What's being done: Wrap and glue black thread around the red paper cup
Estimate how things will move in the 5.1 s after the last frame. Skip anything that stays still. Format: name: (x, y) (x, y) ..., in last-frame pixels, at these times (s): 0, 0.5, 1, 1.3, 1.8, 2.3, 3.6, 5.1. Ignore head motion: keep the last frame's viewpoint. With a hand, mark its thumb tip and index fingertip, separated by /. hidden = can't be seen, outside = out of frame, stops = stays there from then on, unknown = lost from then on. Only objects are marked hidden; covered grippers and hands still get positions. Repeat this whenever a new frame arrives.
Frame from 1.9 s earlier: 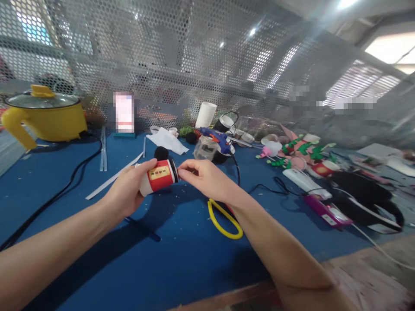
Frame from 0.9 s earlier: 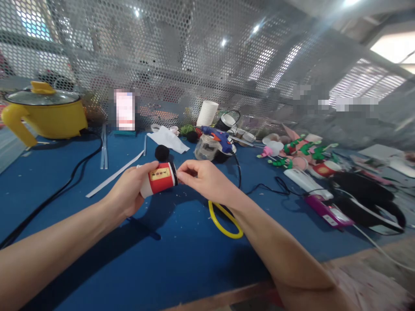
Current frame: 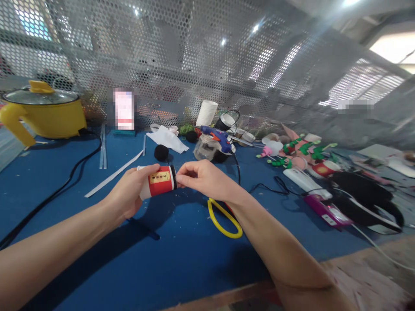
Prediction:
red paper cup: (158, 181) (160, 173) (165, 180) (166, 180) (165, 181) (167, 185) (168, 194) (174, 206)
left hand: (163, 166)/(165, 169) (170, 169)/(171, 175) (174, 175)/(176, 178) (173, 170)/(175, 178) (175, 177)/(174, 181) (175, 179)/(175, 186) (177, 185)/(169, 195) (185, 195)/(184, 204)
right hand: (177, 178)/(177, 183) (178, 177)/(184, 178) (183, 190)/(187, 185) (183, 192)/(188, 194) (181, 191)/(187, 194) (195, 171)/(184, 169) (187, 165)/(170, 166) (160, 124)/(159, 125)

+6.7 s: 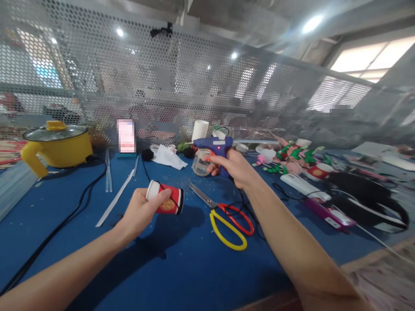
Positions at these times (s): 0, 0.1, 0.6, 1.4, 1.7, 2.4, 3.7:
red paper cup: (165, 199) (164, 197) (158, 190) (160, 190) stops
blue hot glue gun: (216, 148) (218, 152) (221, 191) (216, 208) (216, 209) (216, 210) (218, 204)
left hand: (171, 190)/(168, 203) (171, 189)/(167, 202) (165, 184)/(158, 198) (167, 183)/(160, 198) (166, 183)/(156, 199) (168, 185)/(154, 200) (168, 188)/(151, 205)
right hand: (209, 157)/(207, 157) (209, 165)/(206, 165) (210, 204)/(214, 213) (209, 214)/(208, 216) (211, 215)/(208, 217) (211, 219)/(213, 221) (214, 209)/(212, 214)

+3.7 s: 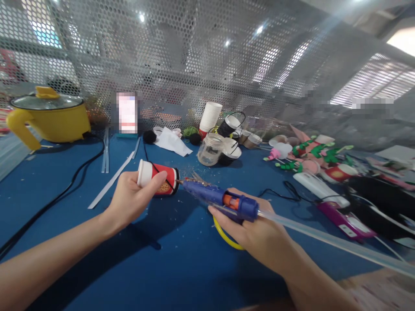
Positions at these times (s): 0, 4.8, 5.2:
blue hot glue gun: (224, 200) hidden (226, 190)
left hand: (167, 176)/(145, 194) (168, 184)/(148, 205) (169, 185)/(150, 206)

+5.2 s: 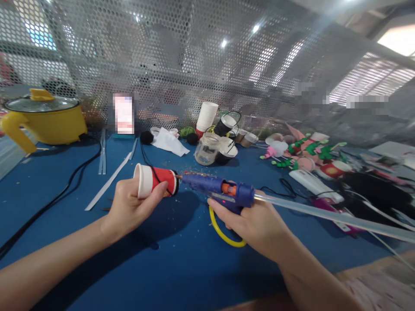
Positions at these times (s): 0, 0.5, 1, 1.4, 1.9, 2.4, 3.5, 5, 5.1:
red paper cup: (156, 181) (157, 182) (159, 184) (158, 183) (156, 180) (154, 178) (152, 176) (163, 186) (163, 187)
blue hot glue gun: (221, 189) (220, 188) (218, 188) (218, 189) (218, 195) (214, 200) (215, 139) (219, 139) (219, 139)
left hand: (165, 186)/(147, 207) (166, 188)/(153, 207) (167, 191)/(162, 204) (166, 189)/(158, 206) (164, 181)/(146, 200) (162, 177)/(142, 196) (160, 176)/(139, 194) (174, 184)/(158, 201) (173, 181)/(160, 197)
right hand: (216, 197)/(210, 202) (215, 196)/(210, 200) (215, 196)/(209, 201) (214, 196)/(209, 199) (216, 200)/(209, 207) (210, 209)/(208, 214) (216, 130)/(214, 143) (180, 171)/(178, 164) (180, 168)/(176, 162)

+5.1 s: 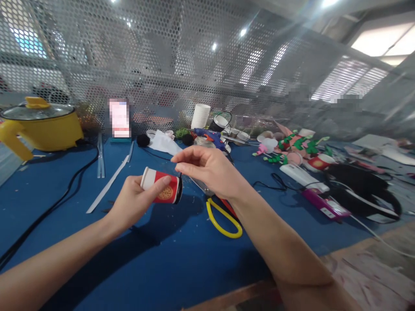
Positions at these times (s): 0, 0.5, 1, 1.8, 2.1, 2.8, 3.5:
left hand: (171, 180)/(159, 196) (171, 181)/(163, 197) (169, 184)/(153, 204) (167, 186)/(155, 204) (169, 185)/(160, 201) (168, 198)/(172, 197) (170, 178)/(170, 183)
right hand: (177, 167)/(173, 162) (179, 164)/(175, 161) (178, 167)/(174, 164) (176, 170)/(171, 168) (176, 171)/(172, 168) (183, 171)/(186, 183) (181, 187)/(184, 192)

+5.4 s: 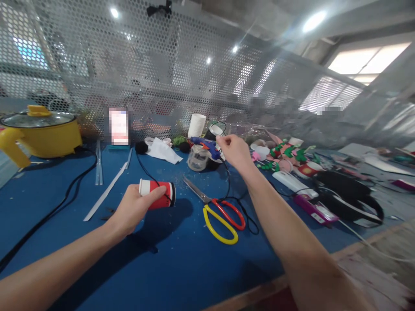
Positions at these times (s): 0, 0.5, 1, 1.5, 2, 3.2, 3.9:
red paper cup: (158, 194) (155, 191) (152, 187) stops
blue hot glue gun: (208, 147) (208, 138) (206, 167) (201, 188) (200, 196) (199, 201) (203, 194)
left hand: (166, 187)/(158, 198) (165, 185)/(154, 199) (163, 180)/(153, 193) (161, 178)/(151, 192) (161, 179)/(156, 187) (159, 177)/(153, 190) (163, 184)/(159, 192)
right hand: (217, 138)/(219, 146) (207, 144)/(209, 147) (202, 181)/(198, 186) (196, 200)/(194, 199) (198, 205)/(195, 207) (198, 209)/(201, 209) (202, 201)/(199, 204)

